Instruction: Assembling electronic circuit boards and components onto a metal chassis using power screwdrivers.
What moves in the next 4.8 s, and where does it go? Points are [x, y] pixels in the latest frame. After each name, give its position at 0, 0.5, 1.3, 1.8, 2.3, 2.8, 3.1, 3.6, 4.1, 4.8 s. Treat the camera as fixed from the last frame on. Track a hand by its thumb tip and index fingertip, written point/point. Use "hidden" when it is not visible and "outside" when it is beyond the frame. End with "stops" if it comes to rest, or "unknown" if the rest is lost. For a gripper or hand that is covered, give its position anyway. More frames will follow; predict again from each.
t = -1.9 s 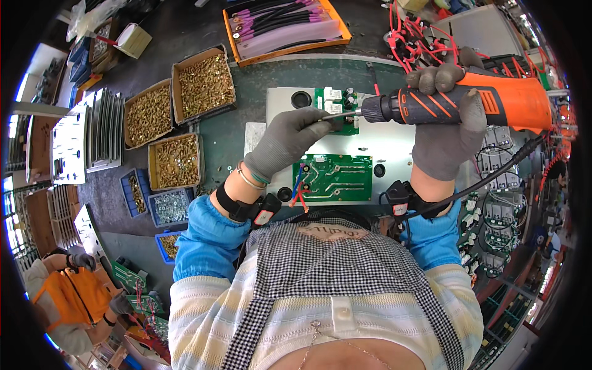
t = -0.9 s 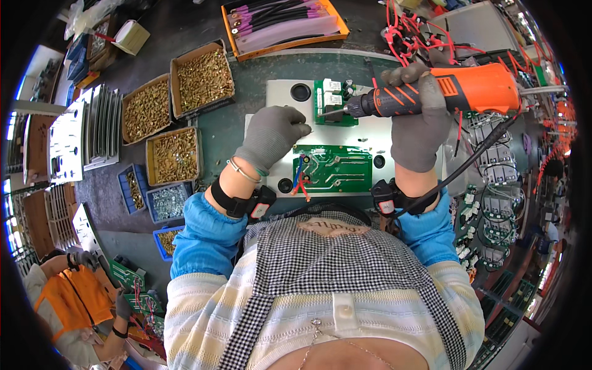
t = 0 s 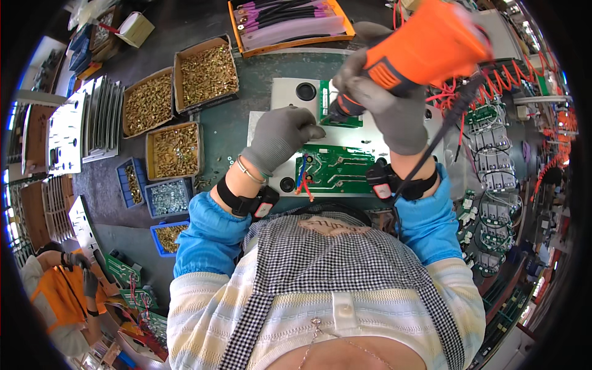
orange electric screwdriver: [407, 60] [442, 91] [421, 54] [361, 7] [432, 59] [437, 80] [462, 103] [461, 119] [437, 68] [444, 194]
left hand: [320, 133]/[311, 130] [322, 136]/[317, 130] [297, 110]/[302, 97] [294, 105]/[300, 99] [286, 84]/[299, 97] [299, 98]/[304, 112] [320, 122]/[308, 101] [312, 127]/[305, 107] [285, 142]/[288, 128] [268, 164]/[264, 145]
right hand: [349, 79]/[352, 48] [433, 77]/[430, 49] [398, 38]/[395, 35] [326, 20]/[337, 13] [443, 43]/[430, 18] [449, 59]/[430, 58] [461, 87]/[457, 77] [440, 102]/[457, 86] [395, 81]/[406, 75] [452, 195]/[448, 185]

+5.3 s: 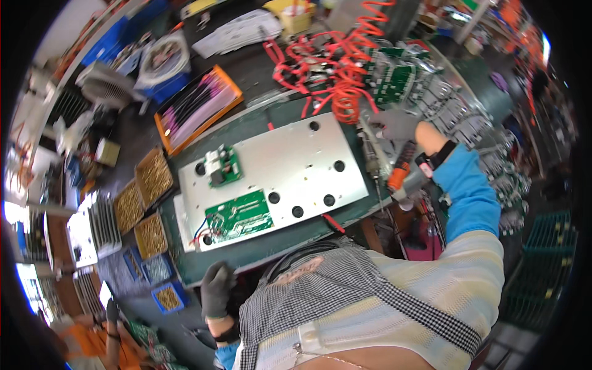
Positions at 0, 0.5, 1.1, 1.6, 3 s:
metal chassis plate with green circuit boards: [273, 180] [267, 182] [326, 274] [432, 353] hidden
left hand: [223, 269]/[226, 263] [266, 243]/[275, 231] [290, 270]/[302, 260] [402, 327]/[404, 321] [447, 359]/[446, 359]
right hand: [381, 134]/[371, 125] [305, 134]/[307, 123] [391, 327]/[396, 300] outside unknown

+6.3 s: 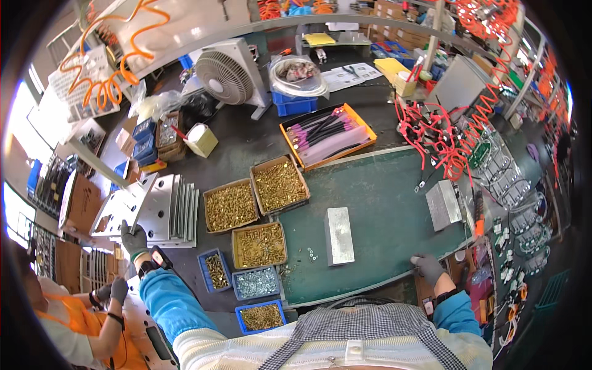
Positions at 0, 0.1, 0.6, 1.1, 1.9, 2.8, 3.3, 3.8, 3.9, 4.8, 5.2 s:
bare metal chassis plate with rectangular cutout: [125, 208] [124, 203] [210, 178] [393, 210] [407, 216] [402, 213] stops
red cable with black sensor component: hidden hidden hidden hidden hidden hidden [445, 105] [472, 164] [488, 192] [462, 220] [469, 239]
left hand: [120, 221]/[124, 225] [131, 216]/[134, 217] [284, 272]/[266, 242] [393, 269]/[387, 256] [388, 253]/[389, 250] [428, 247]/[404, 232] [421, 224]/[407, 219] [432, 173]/[419, 159] [448, 187]/[430, 161] [436, 226]/[430, 215] [432, 273]/[434, 239]
right hand: [413, 259]/[410, 259] [409, 256]/[405, 256] [324, 197]/[300, 193] [460, 193]/[452, 185] [462, 193]/[459, 187] [474, 156]/[471, 155] [433, 104]/[433, 105] [516, 117]/[507, 106] [521, 139]/[513, 129] [459, 158]/[454, 165] [454, 203]/[441, 220]

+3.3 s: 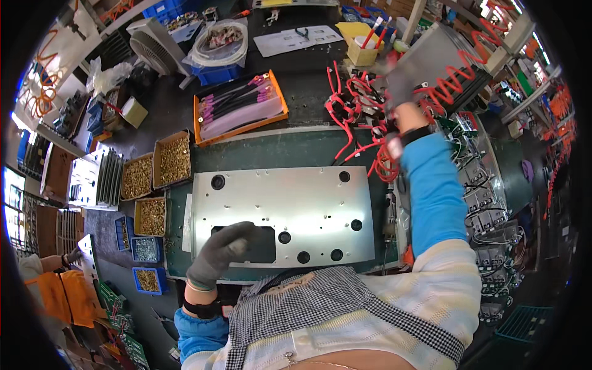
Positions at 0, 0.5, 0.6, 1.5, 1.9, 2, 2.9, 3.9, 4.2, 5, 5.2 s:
red cable with black sensor component: [388, 79] [319, 191] [315, 262] [311, 279] [296, 317] [282, 348] [284, 342] [331, 288] [327, 276] [338, 265] [339, 266]
left hand: [250, 245]/[253, 228] [269, 182]/[263, 157] [292, 210]/[275, 162] [296, 250]/[283, 234] [270, 304]/[262, 270] [259, 311]/[242, 281] [300, 342]/[288, 326] [342, 293]/[337, 274] [327, 255]/[323, 245] [316, 237]/[315, 225] [309, 248]/[309, 235]
right hand: [375, 76]/[377, 78] [471, 106]/[434, 66] [453, 182]/[402, 143] [366, 161]/[352, 169] [308, 234]/[297, 246] [286, 262]/[284, 274] [349, 326]/[347, 318] [378, 295]/[378, 287] [354, 290]/[359, 286] [394, 220]/[408, 209] [382, 215]/[395, 209]

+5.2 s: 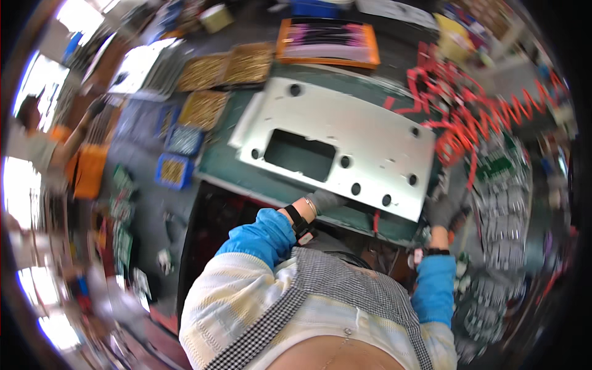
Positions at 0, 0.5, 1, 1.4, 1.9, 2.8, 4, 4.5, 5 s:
red cable with black sensor component: [376, 222] [376, 222] [376, 222] [376, 222] [376, 222] [376, 222] [363, 236] [367, 239] [363, 242]
silver pneumatic screwdriver: [440, 190] [459, 212] [478, 222] [429, 190] [435, 185] [486, 210] [482, 185] [473, 178] [469, 180]
brass screw: hidden hidden hidden hidden hidden [381, 157] [407, 167] [402, 167] [395, 171]
left hand: [349, 196]/[354, 185] [211, 125]/[204, 117] [216, 104]/[215, 98] [201, 102]/[201, 100] [201, 89]/[207, 83] [381, 169]/[384, 171] [359, 193]/[362, 183] [359, 196]/[362, 186] [356, 200]/[360, 190]
right hand: [425, 197]/[438, 199] [455, 218]/[458, 212] [497, 245]/[523, 191] [453, 216]/[479, 165] [461, 206]/[487, 159] [490, 198]/[501, 182] [487, 190]/[505, 172] [478, 183]/[495, 165] [475, 185]/[491, 165]

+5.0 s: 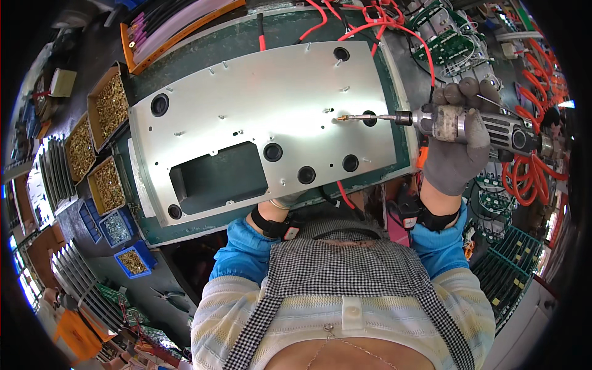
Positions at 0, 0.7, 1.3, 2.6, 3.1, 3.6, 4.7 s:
red cable with black sensor component: [344, 194] [344, 194] [344, 192] [346, 212] [346, 212] [346, 212] [338, 193]
silver pneumatic screwdriver: [472, 128] [452, 126] [432, 147] [439, 186] [470, 179] [480, 186] [475, 176]
brass screw: [340, 118] [328, 125] [320, 130] stops
brass screw: hidden hidden hidden hidden [322, 199] [337, 184] [339, 182]
left hand: [311, 159]/[308, 147] [312, 162]/[309, 149] [317, 158]/[314, 144] [305, 204]/[326, 206] [327, 207]/[339, 198] [344, 196]/[349, 189] [331, 171]/[334, 162]
right hand: [474, 121]/[483, 81] [455, 123]/[465, 73] [390, 159]/[412, 84] [432, 188]/[440, 131] [470, 174]/[477, 127] [487, 183]/[495, 137] [467, 171]/[485, 124]

